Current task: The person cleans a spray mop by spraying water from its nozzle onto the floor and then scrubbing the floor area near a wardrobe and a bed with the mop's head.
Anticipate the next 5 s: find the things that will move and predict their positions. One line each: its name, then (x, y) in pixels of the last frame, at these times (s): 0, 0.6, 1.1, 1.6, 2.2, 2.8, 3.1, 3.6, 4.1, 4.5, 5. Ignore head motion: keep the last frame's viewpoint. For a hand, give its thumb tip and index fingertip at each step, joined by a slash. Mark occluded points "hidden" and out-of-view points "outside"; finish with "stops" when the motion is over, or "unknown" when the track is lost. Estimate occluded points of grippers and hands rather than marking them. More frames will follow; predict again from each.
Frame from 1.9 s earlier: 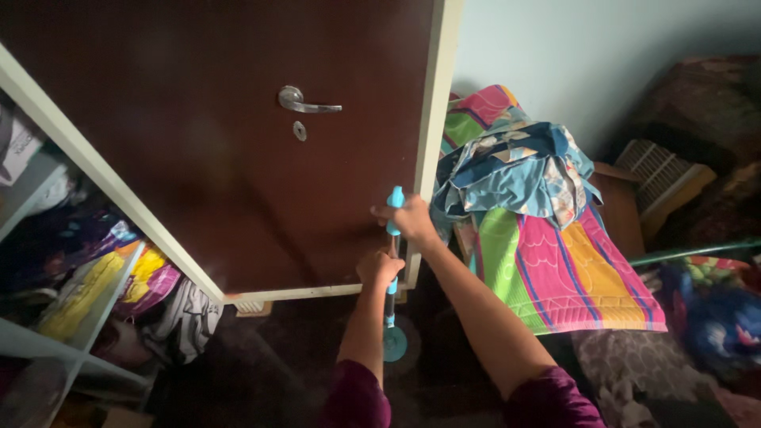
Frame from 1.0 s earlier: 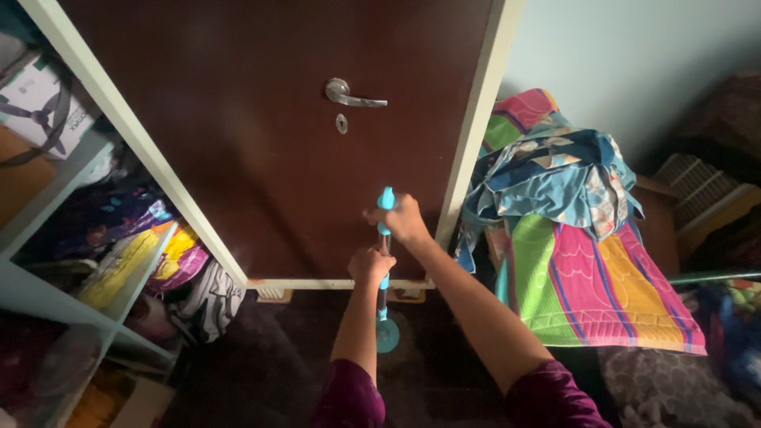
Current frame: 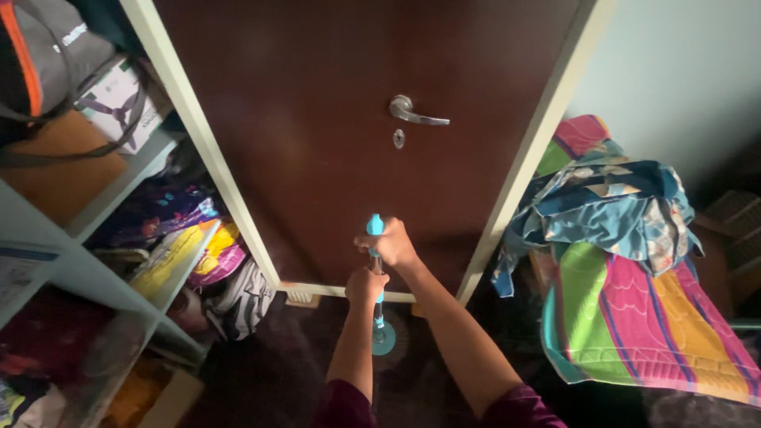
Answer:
turquoise mop with round head: (379, 297) (383, 298) (385, 300) (385, 301) (387, 299) (388, 307) (388, 285) (391, 288) (383, 282) (377, 277) (358, 271)
left hand: (387, 277)/(377, 274) (393, 278)/(385, 265) (396, 282)/(390, 273) (398, 282)/(392, 278) (399, 280)/(393, 272) (406, 287)/(399, 281) (404, 281)/(395, 276) (407, 282)/(399, 275) (396, 277)/(378, 260) (388, 285)/(380, 274) (373, 276)/(364, 270)
right hand: (360, 239)/(363, 242) (358, 244)/(364, 244) (368, 245)/(372, 244) (373, 245)/(376, 243) (377, 241)/(383, 240) (376, 227)/(386, 232) (373, 238)/(383, 245) (385, 219)/(396, 224) (372, 235)/(384, 237) (370, 219)/(380, 224) (345, 229)/(355, 228)

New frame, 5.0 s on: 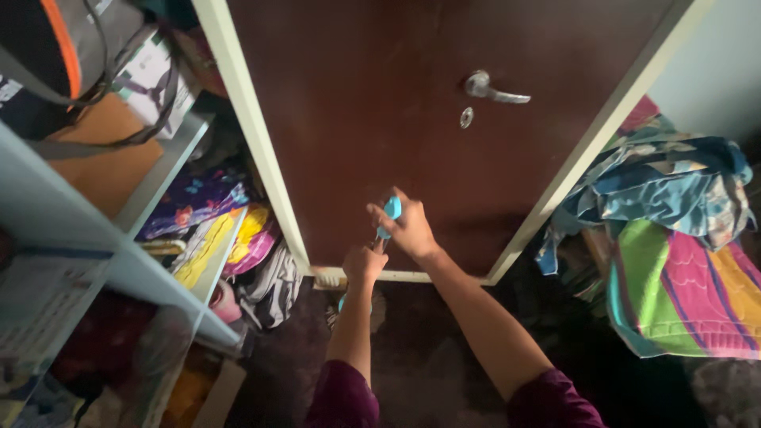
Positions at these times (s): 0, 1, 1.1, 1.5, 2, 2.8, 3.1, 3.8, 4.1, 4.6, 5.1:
turquoise mop with round head: (377, 250) (363, 257) (364, 256) (364, 265) (353, 273) (348, 265) (336, 287) (333, 277) (344, 267) (348, 287) (347, 281)
left hand: (386, 253)/(375, 249) (374, 261)/(362, 255) (376, 262)/(362, 258) (373, 272)/(364, 267) (361, 277)/(347, 273) (356, 258)/(348, 257) (344, 264)/(332, 264) (351, 272)/(337, 262) (362, 266)/(356, 263) (370, 280)/(365, 272) (367, 275)/(360, 267)
right hand: (370, 207)/(378, 206) (350, 205)/(359, 207) (351, 205)/(360, 207) (352, 218)/(363, 223) (335, 236)/(345, 238) (325, 225)/(333, 232) (302, 234)/(310, 238) (304, 263)/(314, 261) (331, 231)/(337, 232) (344, 230)/(338, 224) (338, 237)/(343, 236)

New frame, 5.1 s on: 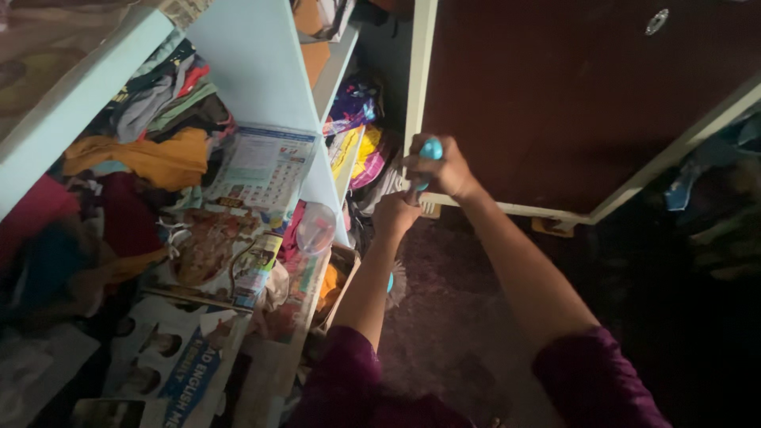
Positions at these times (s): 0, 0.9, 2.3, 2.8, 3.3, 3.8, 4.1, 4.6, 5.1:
turquoise mop with round head: (407, 209) (400, 225) (435, 222) (435, 218) (439, 200) (441, 212) (439, 225) (449, 228) (462, 211)
left hand: (419, 206)/(411, 199) (411, 212)/(400, 211) (444, 196)/(430, 200) (443, 192)/(427, 195) (443, 189)/(429, 196) (446, 194)/(429, 200) (448, 196)/(431, 200) (457, 201)/(443, 201) (460, 206)/(448, 204)
right hand: (408, 162)/(412, 161) (388, 156)/(393, 164) (424, 144)/(432, 152) (426, 141)/(434, 147) (432, 141)/(440, 147) (432, 146)/(437, 151) (432, 147)/(437, 150) (448, 147)/(456, 152) (465, 164)/(470, 165)

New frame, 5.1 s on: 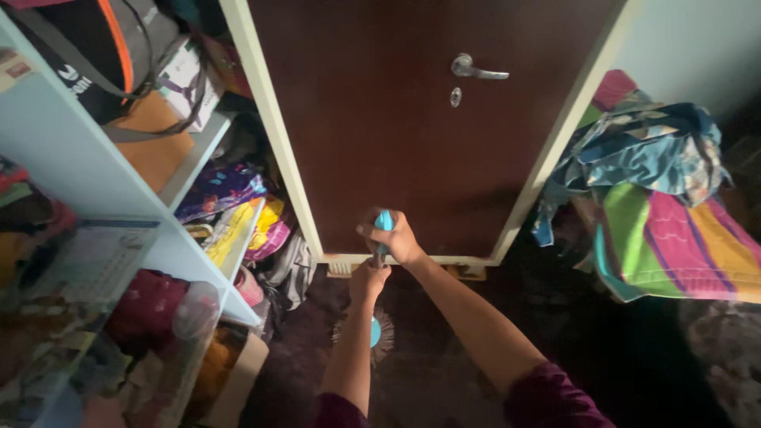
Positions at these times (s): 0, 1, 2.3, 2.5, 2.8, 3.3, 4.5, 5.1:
turquoise mop with round head: (378, 273) (421, 258) (497, 197) (502, 192) (504, 192) (499, 197) (484, 196) (493, 184)
left hand: (388, 266)/(379, 263) (431, 256)/(419, 260) (497, 206)/(484, 208) (502, 200)/(487, 202) (504, 198)/(490, 200) (499, 198)/(486, 202) (482, 190)/(469, 191) (489, 191)/(479, 187)
right hand: (361, 230)/(367, 231) (416, 211)/(418, 215) (501, 149)/(506, 153) (509, 142)/(515, 145) (510, 141)/(516, 145) (506, 143)/(513, 147) (484, 141)/(489, 139) (508, 147)/(511, 147)

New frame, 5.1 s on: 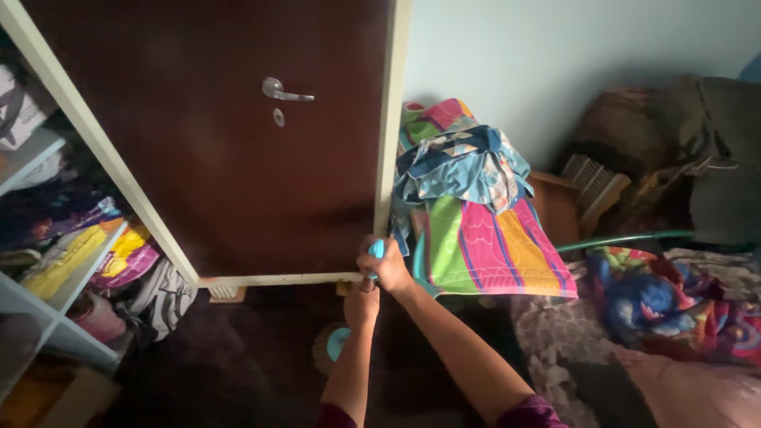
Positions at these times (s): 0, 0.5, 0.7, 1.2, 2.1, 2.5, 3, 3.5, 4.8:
turquoise mop with round head: (365, 289) (428, 305) (446, 311) (456, 316) (435, 311) (402, 322) (389, 311) (448, 333) (420, 340)
left hand: (377, 287)/(370, 279) (443, 293)/(436, 282) (459, 296)/(451, 295) (470, 300)/(458, 297) (441, 300)/(434, 295) (410, 310)/(405, 306) (400, 306)/(389, 305) (458, 327)/(454, 318) (434, 326)/(429, 316)
right hand: (362, 261)/(366, 261) (417, 267)/(419, 265) (434, 259)/(440, 262) (471, 236)/(474, 242) (432, 271)/(434, 267) (400, 282)/(401, 276) (384, 282)/(386, 277) (443, 286)/(450, 286) (427, 274)/(434, 272)

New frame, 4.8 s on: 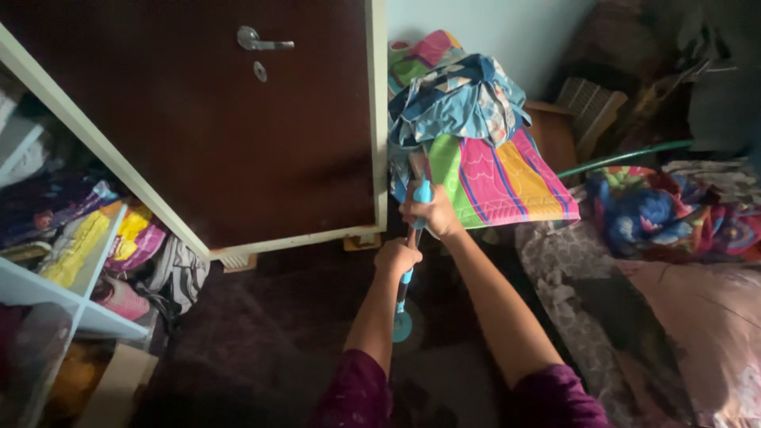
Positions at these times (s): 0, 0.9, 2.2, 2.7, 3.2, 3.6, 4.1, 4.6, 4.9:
turquoise mop with round head: (408, 271) (407, 244) (404, 236) (403, 237) (395, 219) (399, 211) (390, 227) (383, 211) (382, 209)
left hand: (418, 256)/(412, 249) (417, 231)/(409, 222) (413, 217)/(403, 218) (414, 222)/(407, 221) (403, 222)/(395, 220) (406, 222)/(396, 222) (397, 218)/(391, 218) (389, 216)/(381, 217) (392, 220)/(381, 220)
right hand: (403, 208)/(410, 206) (403, 175)/(409, 171) (395, 148)/(409, 140) (394, 156)/(404, 146) (386, 187)/(397, 180) (395, 160)/(404, 146) (390, 169)/(392, 166) (380, 179)/(384, 176) (380, 166)/(381, 165)

